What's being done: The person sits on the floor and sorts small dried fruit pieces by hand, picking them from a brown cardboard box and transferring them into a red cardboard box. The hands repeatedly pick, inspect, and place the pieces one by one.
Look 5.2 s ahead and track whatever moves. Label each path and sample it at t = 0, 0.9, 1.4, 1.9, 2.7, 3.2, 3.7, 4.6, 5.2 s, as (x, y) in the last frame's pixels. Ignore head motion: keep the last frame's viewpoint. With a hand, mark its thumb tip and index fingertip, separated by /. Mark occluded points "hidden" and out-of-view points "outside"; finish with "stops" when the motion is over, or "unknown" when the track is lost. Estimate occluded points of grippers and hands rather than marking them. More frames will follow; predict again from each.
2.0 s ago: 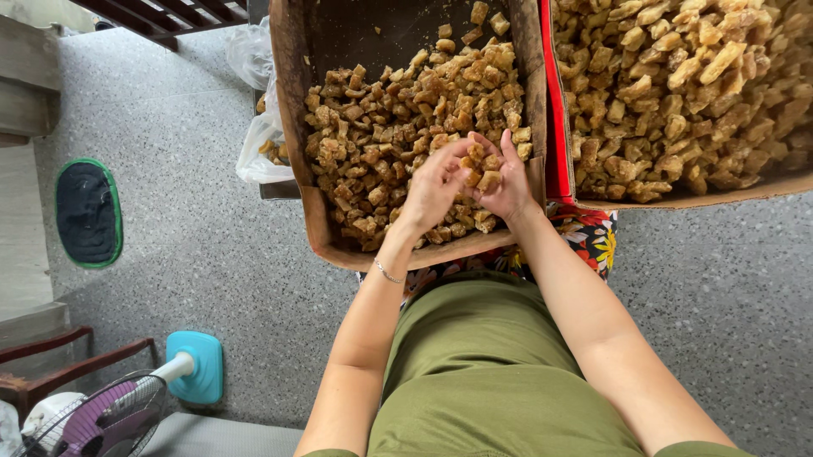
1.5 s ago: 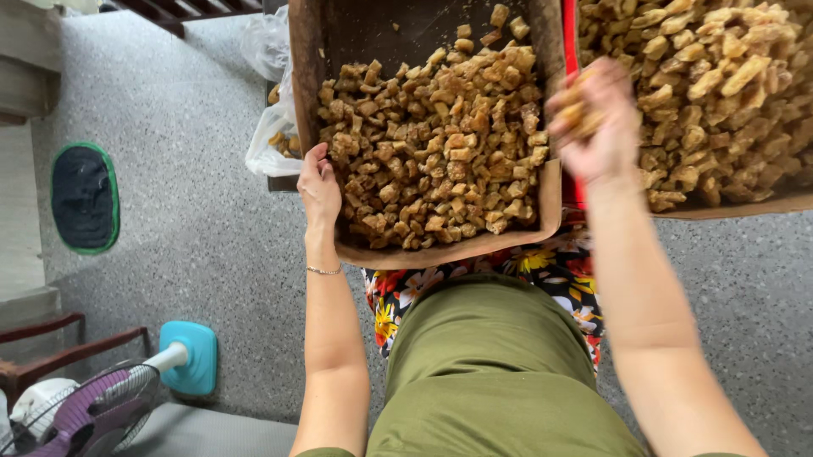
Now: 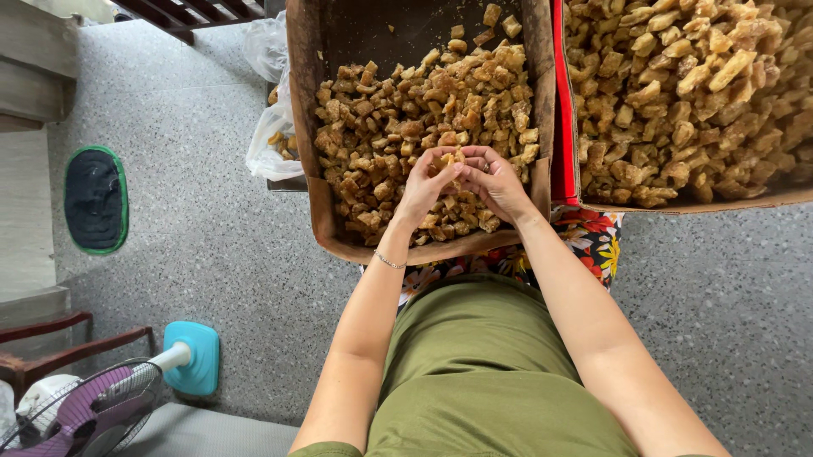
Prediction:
handful of dried fruit pieces: (451, 161) (467, 165) (476, 163) (455, 158) (462, 166) (467, 167) (476, 167) (460, 163) (479, 155)
left hand: (459, 164)/(456, 150) (460, 165)/(462, 161) (461, 163)/(469, 161) (444, 150)/(447, 145) (469, 184)/(464, 142) (457, 171)/(460, 150) (448, 163)/(443, 134) (449, 174)/(447, 145) (465, 157)/(463, 153)
right hand: (467, 167)/(462, 151) (484, 155)/(466, 148) (505, 141)/(482, 151) (472, 162)/(466, 150) (474, 161)/(467, 155) (494, 149)/(485, 145) (493, 143)/(485, 156) (474, 163)/(462, 155) (481, 158)/(477, 139)

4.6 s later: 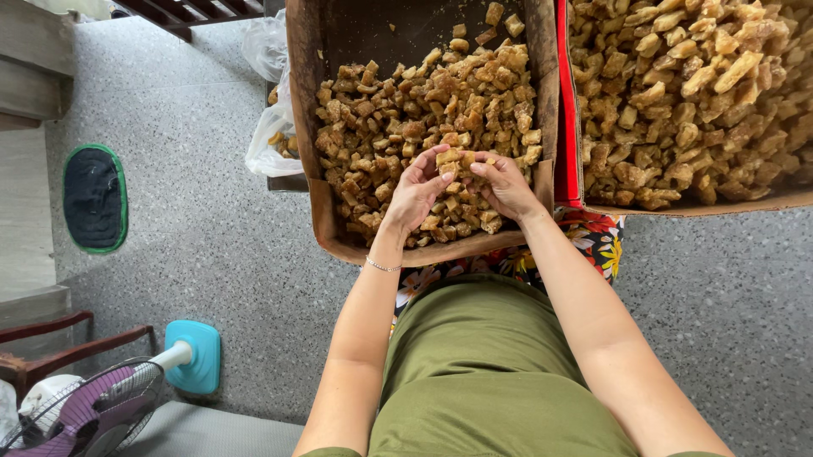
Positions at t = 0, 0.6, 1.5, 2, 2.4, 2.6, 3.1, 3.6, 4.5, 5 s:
handful of dried fruit pieces: (460, 164) (479, 155) (478, 167) (462, 165) (465, 166) (474, 165) (476, 170) stops
left hand: (449, 175)/(447, 146) (465, 158)/(463, 154) (442, 162)/(454, 153) (434, 146)/(448, 150) (456, 155)/(450, 147) (446, 151)/(456, 148) (454, 160)/(449, 138) (455, 161)/(463, 152) (460, 168)/(469, 153) (459, 167)/(473, 151)
right hand: (474, 164)/(462, 155) (481, 159)/(477, 139) (500, 143)/(491, 148) (472, 164)/(469, 163) (470, 161)/(461, 160) (487, 148)/(472, 153) (486, 151)/(479, 144) (489, 149)/(479, 154) (496, 150)/(483, 155) (508, 146)/(492, 155)

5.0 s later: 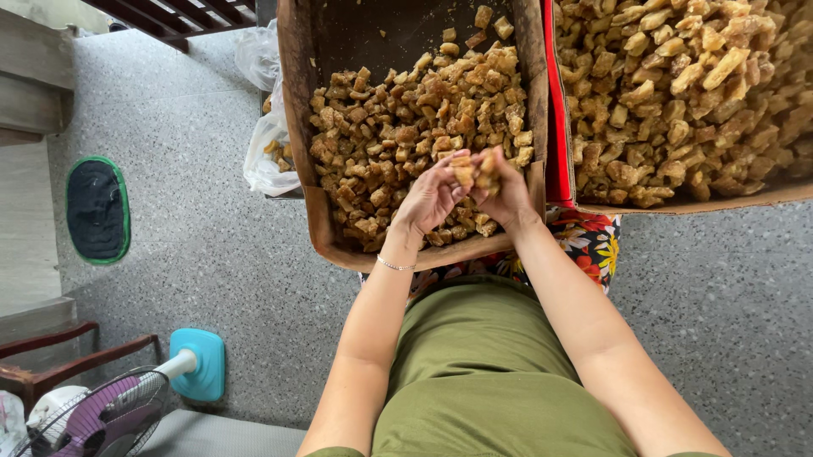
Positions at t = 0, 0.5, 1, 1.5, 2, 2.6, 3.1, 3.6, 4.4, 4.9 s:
handful of dried fruit pieces: (478, 171) (484, 168) (464, 169) (489, 170) (474, 174) (491, 166) (516, 149) hidden hidden hidden
left hand: (455, 168)/(468, 151) (448, 164)/(441, 141) (447, 152)/(458, 166) (434, 152)/(455, 147) (461, 167)/(458, 146) (474, 175)/(475, 147) (453, 176)/(430, 137) (453, 178)/(431, 142) (322, 184)/(286, 158) (438, 187)/(404, 150)
right hand: (504, 146)/(488, 156) (510, 140)/(484, 138) (466, 168)/(458, 157) (498, 144)/(481, 152) (476, 157)/(467, 155) (520, 132)/(482, 135) (538, 114)/(517, 117) outside (229, 232)/(226, 231) (184, 163)/(186, 162)

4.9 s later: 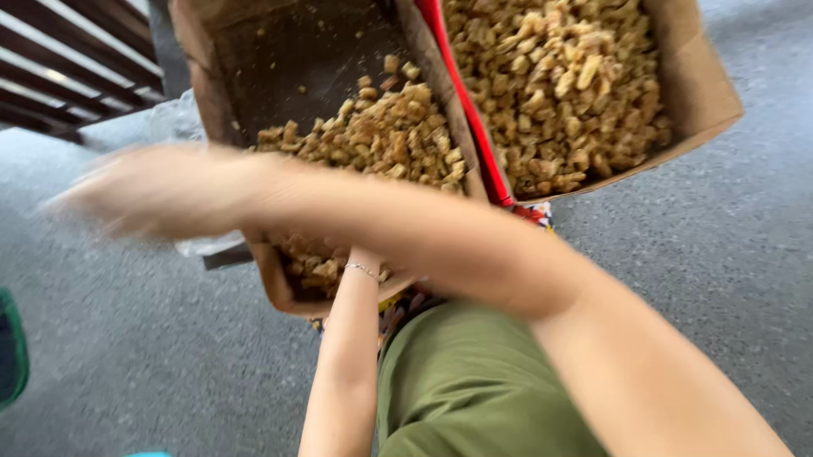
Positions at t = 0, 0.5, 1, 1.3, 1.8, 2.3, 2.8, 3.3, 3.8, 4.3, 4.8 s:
handful of dried fruit pieces: hidden (416, 166) (453, 167) (457, 168) (445, 170) (442, 166) (445, 170) (442, 165) (442, 162) (447, 158) (434, 174)
left hand: (400, 208)/(363, 178) (414, 186)/(410, 159) (405, 150)/(403, 118) (415, 171)/(411, 143) (408, 173)/(400, 152) (418, 129)/(424, 151) (406, 149)/(406, 137) (450, 194)/(436, 174) (418, 159)/(423, 127) (397, 187)/(397, 166) (415, 159)/(415, 144)
right hand: (154, 213)/(153, 213) (451, 144)/(437, 144) (469, 136)/(446, 141) (467, 138)/(452, 138) (475, 132)/(441, 133) (470, 131)/(431, 137) (467, 131)/(433, 136) (478, 132)/(439, 133) (479, 130)/(439, 131) (478, 131)/(450, 132) (445, 142)/(420, 151)

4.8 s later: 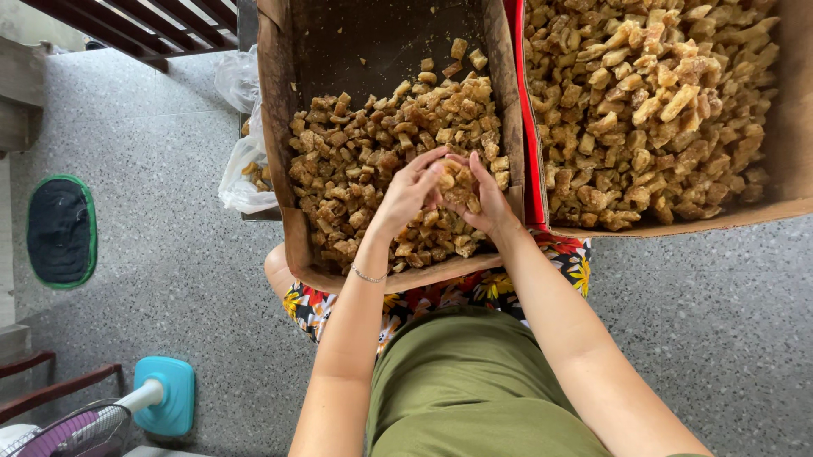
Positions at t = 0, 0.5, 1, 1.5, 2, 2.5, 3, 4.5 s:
handful of dried fruit pieces: (459, 184) (462, 178) (532, 122) hidden hidden hidden hidden hidden
handful of dried fruit pieces: hidden hidden hidden hidden hidden (461, 191) (469, 177) (480, 180)
left hand: (440, 168)/(444, 151) (439, 181)/(432, 133) (452, 219)/(432, 182) (451, 212)/(428, 179) (437, 234)/(439, 195) (453, 164)/(453, 143) (465, 203)/(454, 169) (414, 180)/(414, 166)
right hand: (476, 153)/(448, 158) (489, 149)/(454, 150) (552, 108)/(550, 93) outside (478, 156)/(467, 152) (488, 150)/(452, 151) (493, 151)/(466, 146) (505, 152)/(474, 143)

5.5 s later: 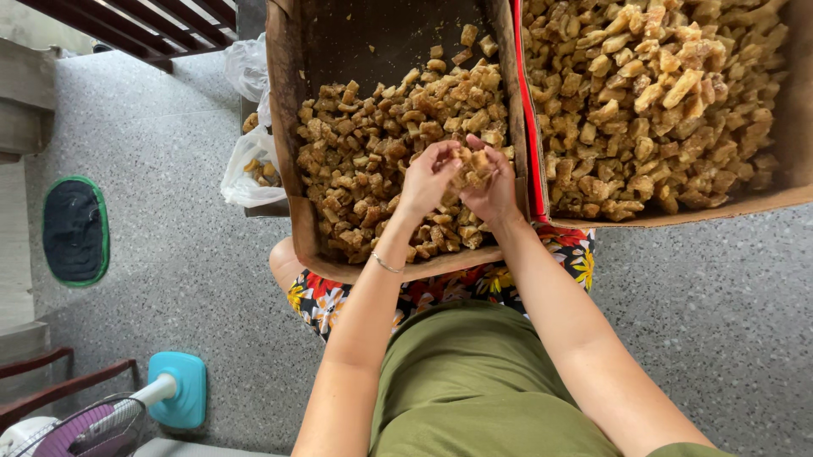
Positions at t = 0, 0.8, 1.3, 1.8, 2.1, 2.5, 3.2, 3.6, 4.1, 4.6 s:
handful of dried fruit pieces: (471, 169) (463, 174) (475, 169) (478, 168) (483, 170) (477, 169) (477, 174) (561, 101) hidden hidden
handful of dried fruit pieces: hidden hidden hidden hidden hidden hidden hidden hidden (407, 196) (459, 177)
left hand: (458, 162)/(457, 147) (450, 160)/(453, 151) (443, 159)/(452, 153) (449, 199)/(435, 158) (450, 223)/(438, 197) (421, 175)/(423, 161) (446, 206)/(424, 168) (448, 250)/(434, 192) (412, 201)/(402, 181) (430, 177)/(435, 131)
right hand: (492, 145)/(468, 141) (468, 158)/(460, 150) (485, 145)/(474, 139) (500, 141)/(483, 146) (507, 141)/(479, 138) (505, 143)/(469, 134) (488, 145)/(472, 142) (580, 71)/(568, 75) (570, 57)/(592, 32) (482, 145)/(447, 146)

